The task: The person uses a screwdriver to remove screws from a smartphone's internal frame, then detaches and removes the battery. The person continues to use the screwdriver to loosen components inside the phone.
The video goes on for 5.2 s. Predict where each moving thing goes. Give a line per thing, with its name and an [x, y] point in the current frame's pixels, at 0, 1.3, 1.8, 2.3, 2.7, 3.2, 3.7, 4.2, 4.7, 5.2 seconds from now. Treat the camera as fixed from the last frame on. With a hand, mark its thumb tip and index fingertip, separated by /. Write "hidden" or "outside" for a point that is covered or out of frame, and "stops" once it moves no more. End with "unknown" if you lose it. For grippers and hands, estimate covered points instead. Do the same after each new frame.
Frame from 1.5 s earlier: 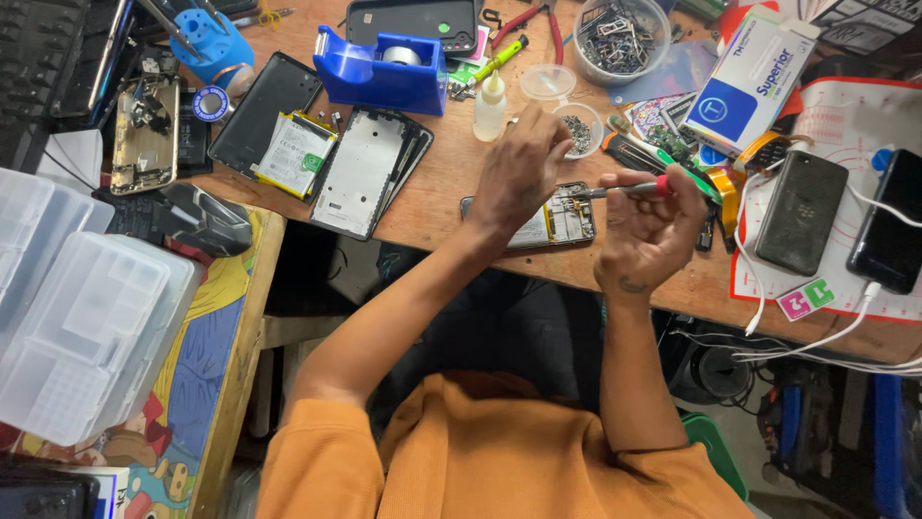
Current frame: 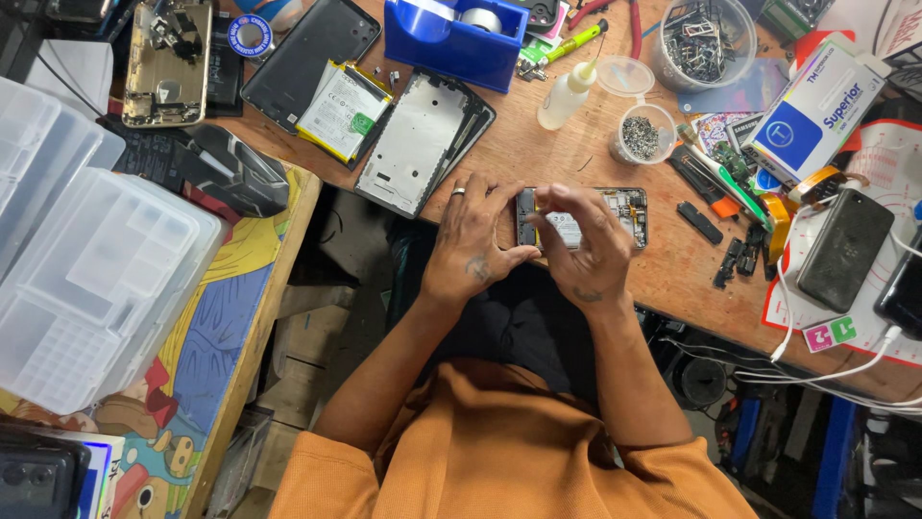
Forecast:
red-capped precision screwdriver: [545, 203] [555, 201] [555, 206] [557, 204] [568, 204] [564, 197] [552, 192] [555, 190] [554, 189] [562, 185]
right hand: [531, 219]/[554, 187] [552, 215]/[564, 180] [532, 222]/[562, 184] [546, 210]/[567, 171] [558, 215]/[594, 182] [549, 205]/[579, 170] [532, 201]/[554, 166] [546, 197]/[563, 156] [529, 213]/[567, 162] [553, 193]/[575, 150]

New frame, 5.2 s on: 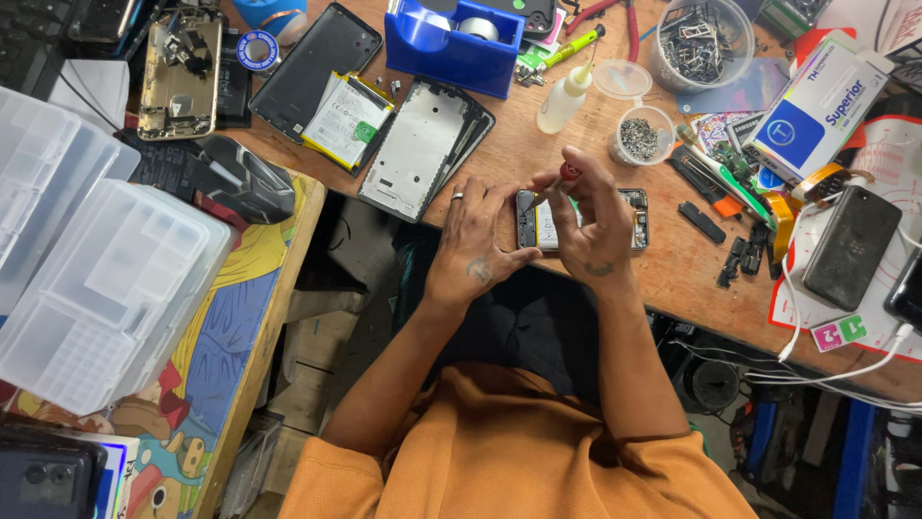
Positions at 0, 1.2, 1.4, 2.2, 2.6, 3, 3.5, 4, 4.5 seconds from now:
red-capped precision screwdriver: [553, 186] [574, 172] [570, 169] [552, 174] [559, 167] [557, 166] [561, 165] [551, 176] [553, 185]
right hand: [545, 194]/[565, 152] [556, 186]/[599, 145] [552, 181]/[591, 142] [538, 178]/[556, 144] [541, 171]/[567, 131] [542, 174]/[564, 137] [544, 180]/[571, 140] [529, 187]/[561, 151] [533, 187]/[557, 158]

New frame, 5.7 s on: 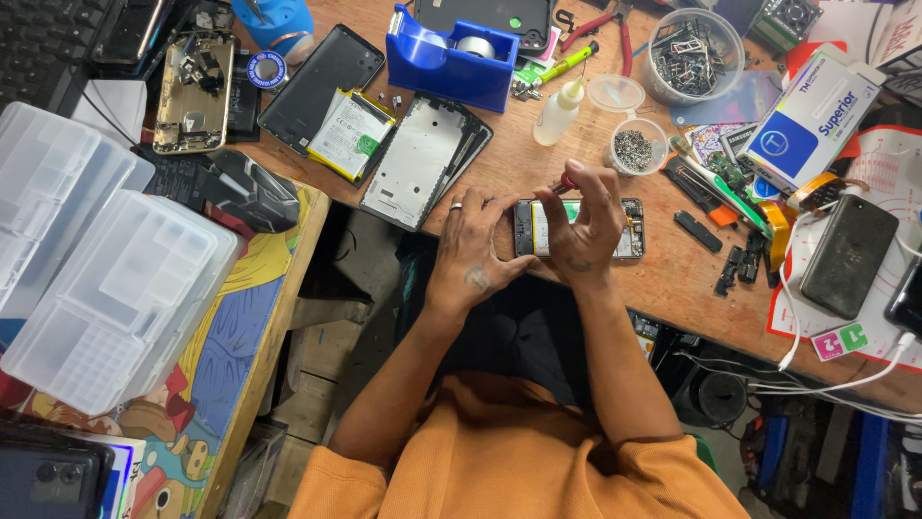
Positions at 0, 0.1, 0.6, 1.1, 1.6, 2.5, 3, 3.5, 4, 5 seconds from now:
red-capped precision screwdriver: [558, 187] [562, 180] [571, 180] [552, 180] [540, 183] [538, 182] [557, 181] [540, 178] [536, 176] [541, 187]
right hand: [534, 194]/[568, 159] [545, 188]/[579, 151] [551, 191]/[594, 158] [535, 192]/[570, 156] [518, 191]/[548, 157] [528, 194]/[542, 162] [540, 188]/[558, 152] [523, 188]/[558, 149] [522, 195]/[539, 153] [518, 196]/[543, 163]

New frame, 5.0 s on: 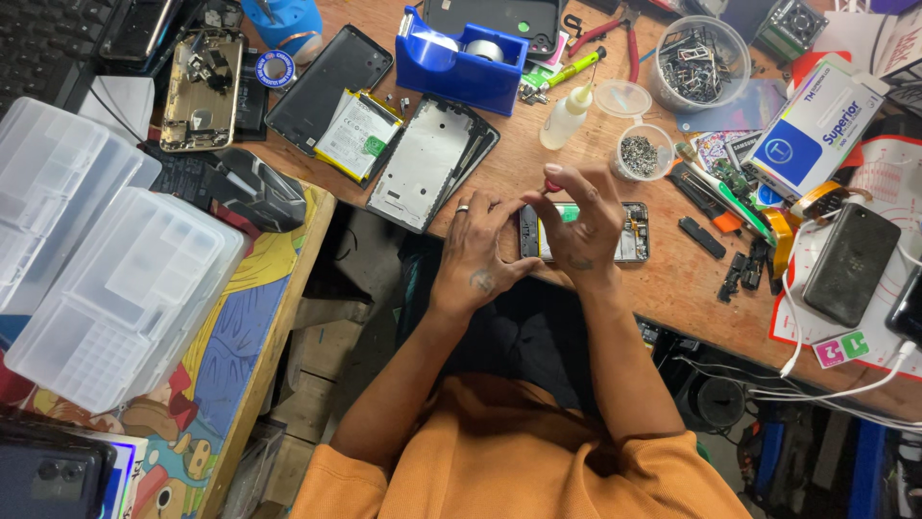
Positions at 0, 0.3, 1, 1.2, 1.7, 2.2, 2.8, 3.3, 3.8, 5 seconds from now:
red-capped precision screwdriver: [547, 189] [552, 179] [553, 179] [558, 177] [594, 175] [549, 196] [539, 205] [551, 199] [540, 199] [667, 177]
left hand: [539, 269]/[523, 198] [538, 268]/[524, 197] [538, 267]/[522, 194] [540, 267]/[522, 195] [537, 235]/[521, 194] [530, 200]/[522, 199] [523, 197]/[513, 199] [524, 199]/[512, 201] [522, 198]/[512, 200] [560, 169]/[569, 163]
right hand: [524, 198]/[551, 165] [537, 194]/[560, 155] [536, 197]/[570, 152] [548, 183]/[579, 145] [586, 179]/[622, 135] [539, 202]/[541, 189] [540, 209]/[548, 199] [550, 202]/[553, 193] [541, 206]/[551, 197] [644, 173]/[645, 169]

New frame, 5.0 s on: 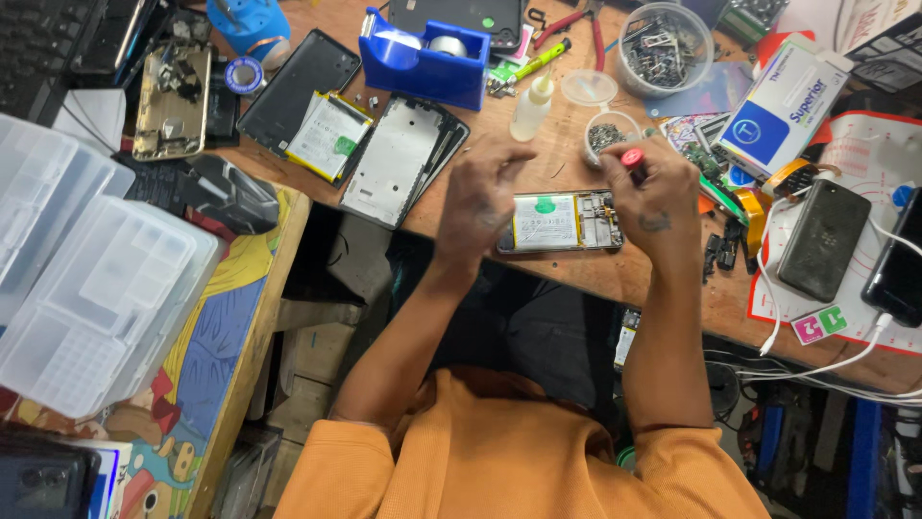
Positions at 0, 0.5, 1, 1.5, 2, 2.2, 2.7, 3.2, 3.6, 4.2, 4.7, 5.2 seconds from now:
red-capped precision screwdriver: [631, 160] [519, 216] [567, 205] [535, 201] [514, 189] [522, 191] [543, 212] [535, 219] [571, 216] [574, 222] [573, 218] [570, 216]
black phone speaker cover: [506, 232] [506, 232] [506, 232] [506, 232] [506, 232] [506, 232] [506, 232] [506, 232] [506, 232] [506, 232] [504, 217] [498, 209]
left hand: [524, 157]/[533, 151] [495, 236]/[490, 197] [517, 265]/[494, 190] [519, 264]/[492, 189] [518, 265]/[493, 186] [514, 263]/[491, 188] [514, 264]/[493, 188] [515, 263]/[495, 191] [516, 263]/[497, 190] [519, 256]/[501, 193] [509, 241]/[501, 192] [498, 231]/[489, 191]
right hand: [608, 157]/[609, 154] [524, 230]/[517, 216] [551, 202]/[558, 203] [516, 204]/[539, 166] [499, 212]/[507, 159] [513, 199]/[531, 145] [534, 220]/[559, 168] [532, 231]/[545, 189] [567, 214]/[599, 183] [570, 219]/[600, 200] [568, 215]/[599, 194] [565, 212]/[598, 191]

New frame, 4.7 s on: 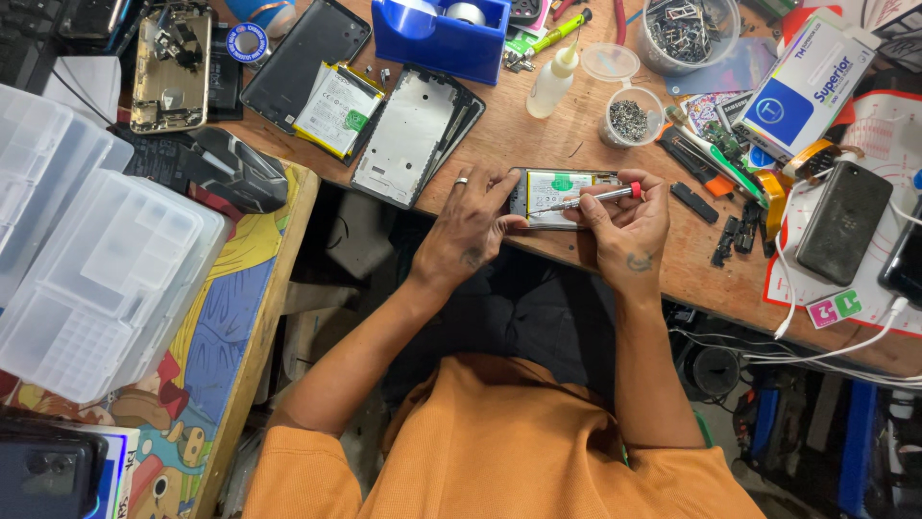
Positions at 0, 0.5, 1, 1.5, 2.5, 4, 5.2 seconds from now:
red-capped precision screwdriver: [591, 199] [588, 196] [591, 197] [590, 197] [513, 176] [676, 105] [863, 219]
black phone speaker cover: [519, 196] [514, 188] [503, 178] [494, 173] [435, 153] [519, 155] [753, 225]
left hand: [524, 221]/[518, 171] [514, 211]/[505, 169] [494, 191]/[498, 162] [477, 174]/[485, 157] [436, 151]/[432, 141] [503, 171]/[502, 161] [742, 262]/[760, 248]
right hand: [586, 195]/[619, 173] [584, 192]/[618, 171] [584, 194]/[620, 172] [584, 194]/[618, 170] [503, 187]/[511, 181] [662, 109]/[667, 119] [824, 203]/[814, 203]

